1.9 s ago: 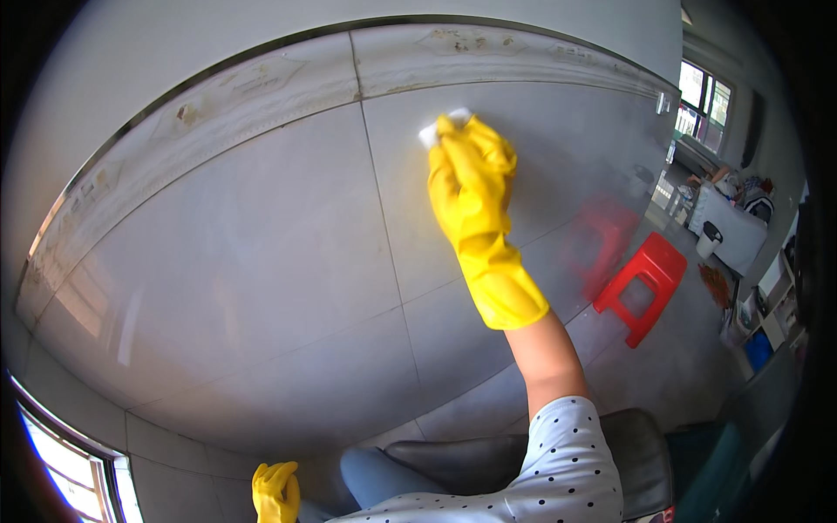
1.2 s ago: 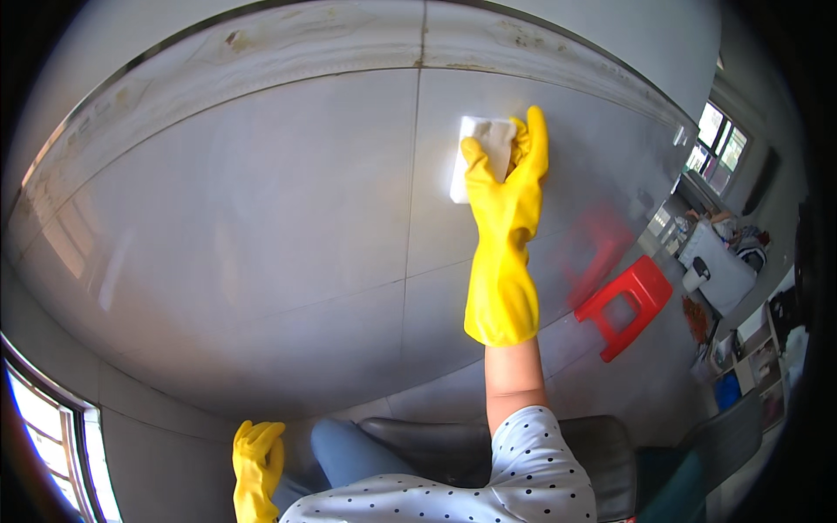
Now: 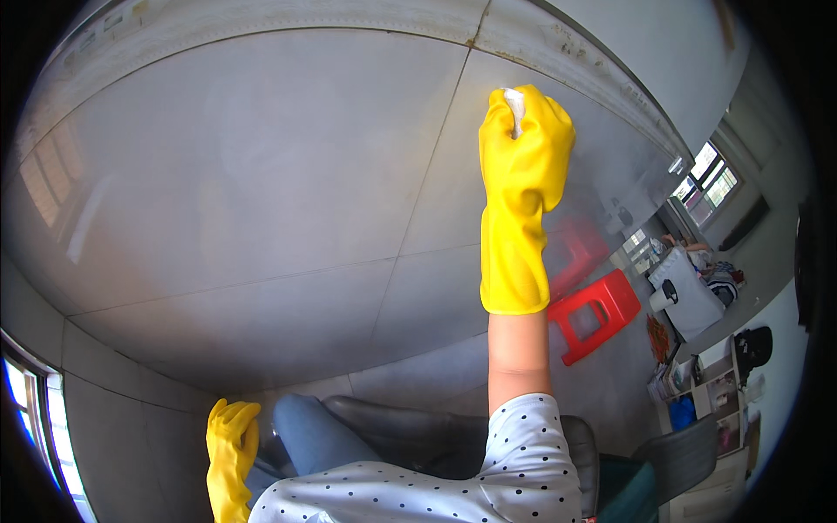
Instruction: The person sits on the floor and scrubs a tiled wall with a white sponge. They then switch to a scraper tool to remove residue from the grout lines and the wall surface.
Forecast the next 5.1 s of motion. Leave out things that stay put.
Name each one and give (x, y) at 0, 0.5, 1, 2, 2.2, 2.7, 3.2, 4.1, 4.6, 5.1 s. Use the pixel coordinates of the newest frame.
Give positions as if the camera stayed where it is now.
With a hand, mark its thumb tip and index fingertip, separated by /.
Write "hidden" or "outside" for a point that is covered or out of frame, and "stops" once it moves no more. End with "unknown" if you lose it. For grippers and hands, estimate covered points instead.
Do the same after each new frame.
white sponge: (515, 109) (478, 142) (527, 113) (526, 121) (500, 123) (527, 125) (536, 129) (556, 108) (476, 188) (402, 258)
left hand: (251, 420)/(255, 409) (256, 417)/(261, 406) (260, 418)/(266, 406) (265, 417)/(269, 409) (263, 418)/(268, 408) (261, 422)/(266, 414) (268, 416)/(273, 408) (269, 421)/(275, 414) (250, 440)/(254, 430) (256, 442)/(261, 432)
right hand: (501, 97)/(512, 111) (473, 137)/(482, 148) (517, 109)/(520, 117) (510, 116)/(519, 125) (497, 115)/(503, 124) (514, 113)/(526, 124) (522, 120)/(531, 125) (530, 99)/(539, 113) (458, 191)/(490, 160) (399, 253)/(409, 242)

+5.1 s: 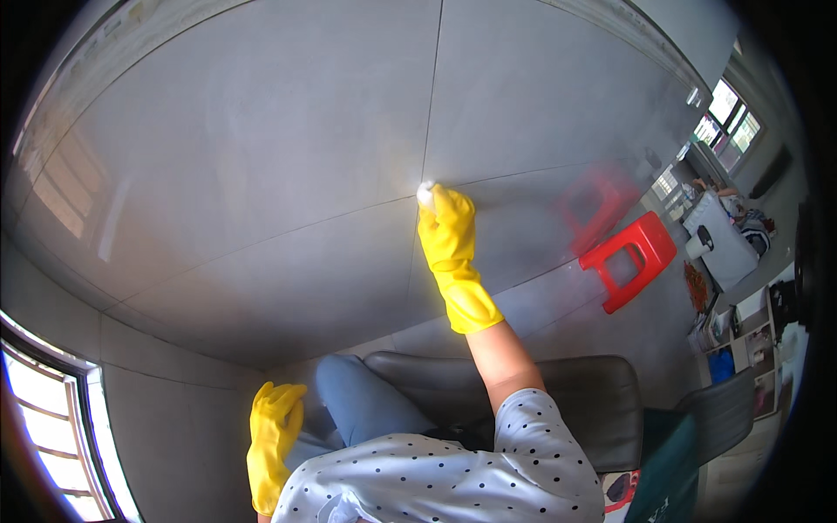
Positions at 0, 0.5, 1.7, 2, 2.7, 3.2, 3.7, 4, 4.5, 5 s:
white sponge: (426, 196) (410, 170) (407, 158) (402, 139) (400, 89) (374, 147) (388, 139) (381, 203) (417, 179) (265, 209)
right hand: (424, 192)/(432, 180) (412, 165)/(415, 165) (404, 151)/(414, 163) (403, 144)/(411, 151) (396, 93)/(408, 104) (371, 150)/(382, 150) (379, 144)/(390, 142) (379, 199)/(386, 197) (397, 178)/(410, 169) (275, 208)/(272, 212)

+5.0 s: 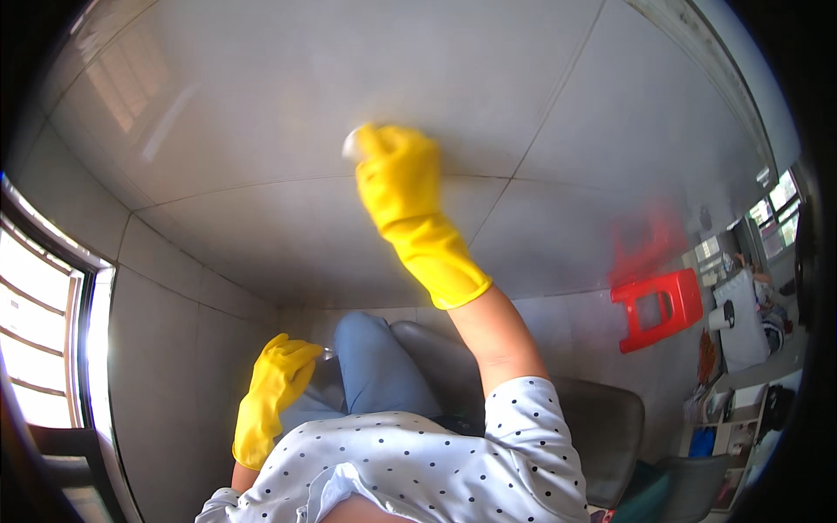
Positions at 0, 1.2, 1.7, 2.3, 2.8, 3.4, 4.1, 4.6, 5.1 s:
white sponge: (353, 145) (309, 262) (443, 273) (506, 178) (511, 175) (500, 179) (509, 167) (511, 169) (503, 190)
left hand: (310, 361)/(318, 349) (303, 334)/(303, 293) (392, 343)/(399, 328) (325, 355)/(332, 346) (326, 354)/(331, 342) (330, 353)/(336, 344) (344, 352)/(348, 342) stops
right hand: (365, 148)/(361, 150) (306, 250)/(308, 230) (431, 280)/(432, 256) (494, 183)/(528, 162) (500, 163)/(520, 157) (497, 167)/(504, 167) (503, 158)/(512, 160) (507, 158)/(515, 162) (498, 178)/(508, 177)

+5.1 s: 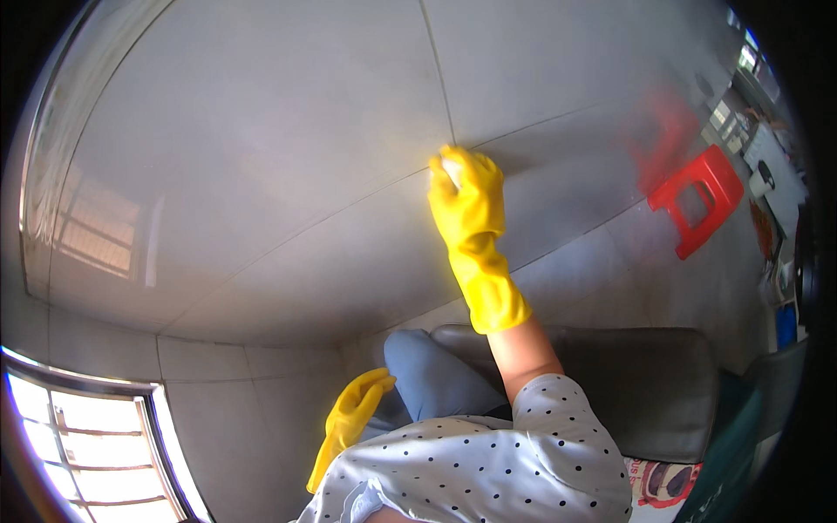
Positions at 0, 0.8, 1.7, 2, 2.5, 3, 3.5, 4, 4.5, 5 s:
white sponge: (451, 171) (304, 401) outside outside outside outside (297, 346) (287, 364) (283, 381) (288, 376)
red-handled scraper: hidden outside outside outside outside outside (340, 466) (482, 140) (442, 123) (427, 116)
left hand: (379, 390)/(384, 376) (322, 423)/(323, 408) outside outside outside outside (295, 375)/(307, 341) (280, 383)/(292, 358) (275, 397)/(291, 378) (279, 388)/(298, 373)
right hand: (440, 162)/(449, 156) (270, 383)/(271, 368) (297, 410)/(292, 411) (301, 436)/(296, 435) outside (333, 509)/(339, 510) (385, 405)/(379, 402) (485, 157)/(453, 158) (442, 146)/(413, 164) (419, 147)/(384, 171)

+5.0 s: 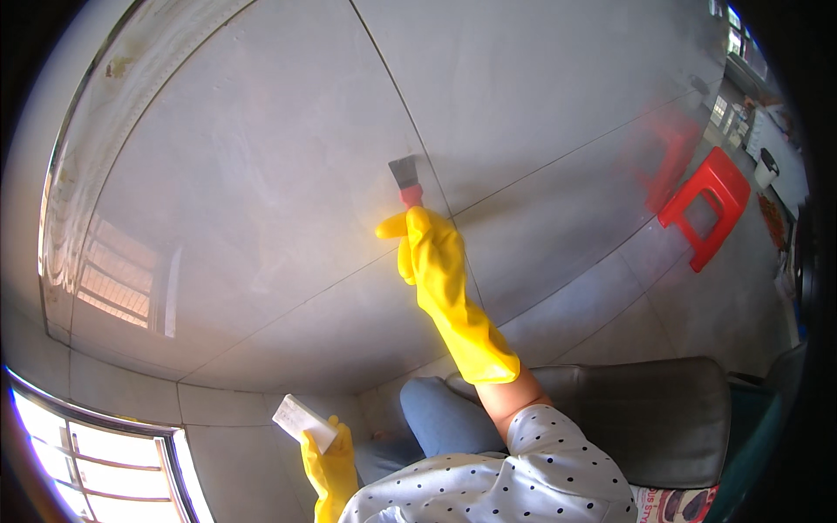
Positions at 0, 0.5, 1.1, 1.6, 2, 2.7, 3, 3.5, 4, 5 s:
white sponge: (305, 424) (305, 422) (305, 422) (307, 421) (307, 422) (309, 421) (311, 419) (310, 418) (312, 420) (367, 402)
red-handled scraper: (411, 194) (410, 194) (414, 182) (415, 181) (418, 189) (421, 188) (418, 189) (419, 182) (369, 187) hidden
left hand: (296, 435)/(315, 420) (295, 435)/(316, 421) (298, 434)/(316, 420) (304, 429)/(319, 419) (299, 433)/(318, 421) (299, 431)/(319, 420) (300, 431)/(321, 419) (300, 430)/(321, 418) (304, 433)/(321, 420) (359, 426)/(369, 408)
right hand: (416, 208)/(384, 233) (407, 212)/(368, 236) (412, 207)/(373, 233) (409, 208)/(369, 236) (413, 213)/(371, 236) (414, 209)/(372, 235) (409, 205)/(370, 233) (412, 204)/(367, 230) (408, 193)/(378, 200) (390, 434)/(380, 437)

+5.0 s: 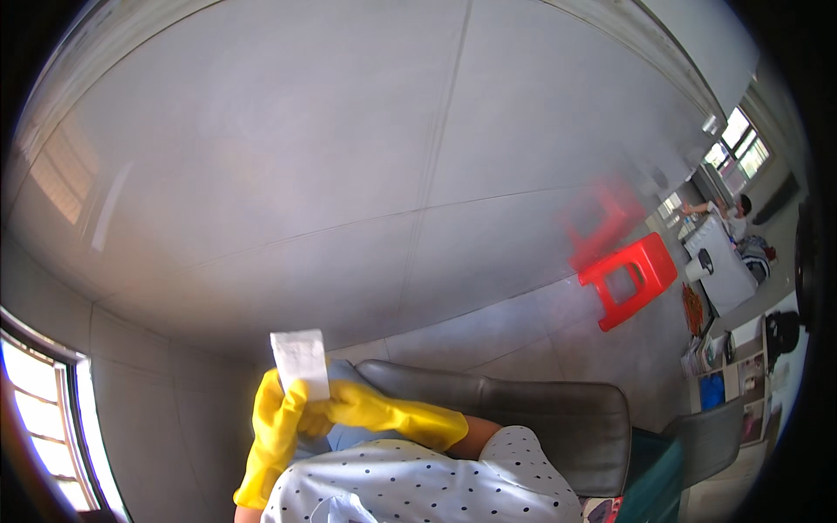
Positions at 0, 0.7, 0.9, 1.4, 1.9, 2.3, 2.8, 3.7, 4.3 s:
white sponge: (301, 363) (233, 390) (230, 385) (233, 384) stops
red-handled scraper: hidden (410, 207) (401, 209) (396, 207) (385, 208) (388, 204) (391, 204) (398, 199) (400, 200)
left hand: (293, 386)/(299, 372) (230, 411)/(234, 387) (228, 401)/(230, 380) (229, 402)/(235, 380) (233, 402)/(236, 382) stops
right hand: (313, 404)/(302, 406) (411, 214)/(376, 230) (401, 215)/(369, 226) (399, 216)/(363, 231) (384, 220)/(364, 232) (399, 211)/(356, 228) (400, 209)/(360, 232) (402, 211)/(371, 228) (405, 210)/(374, 226)

